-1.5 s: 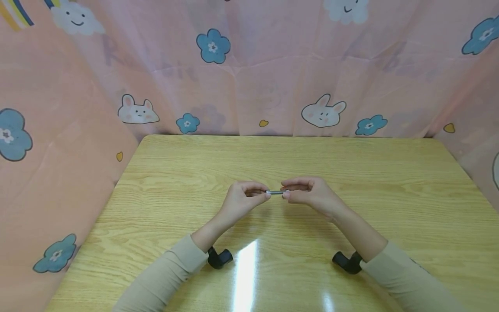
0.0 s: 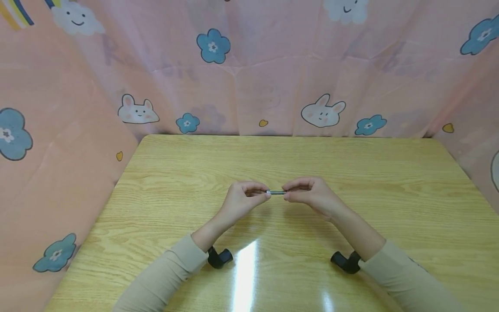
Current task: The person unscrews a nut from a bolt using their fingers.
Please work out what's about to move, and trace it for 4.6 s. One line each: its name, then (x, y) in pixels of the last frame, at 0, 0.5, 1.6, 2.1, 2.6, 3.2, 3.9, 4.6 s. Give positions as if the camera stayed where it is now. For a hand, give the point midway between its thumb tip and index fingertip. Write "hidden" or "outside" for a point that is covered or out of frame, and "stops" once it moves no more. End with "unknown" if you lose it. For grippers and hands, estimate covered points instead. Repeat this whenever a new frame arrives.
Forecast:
right hand: (290, 192) (290, 191) (290, 193) (290, 191) (290, 188) (292, 190) (294, 188) (299, 187)

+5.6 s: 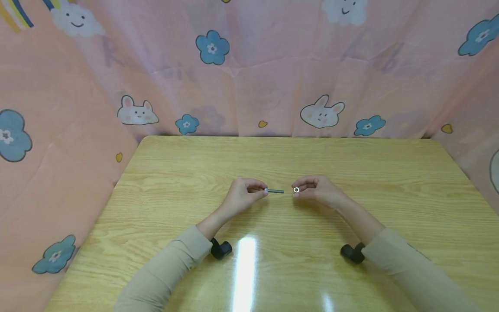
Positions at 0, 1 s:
right hand: (300, 190) (297, 200)

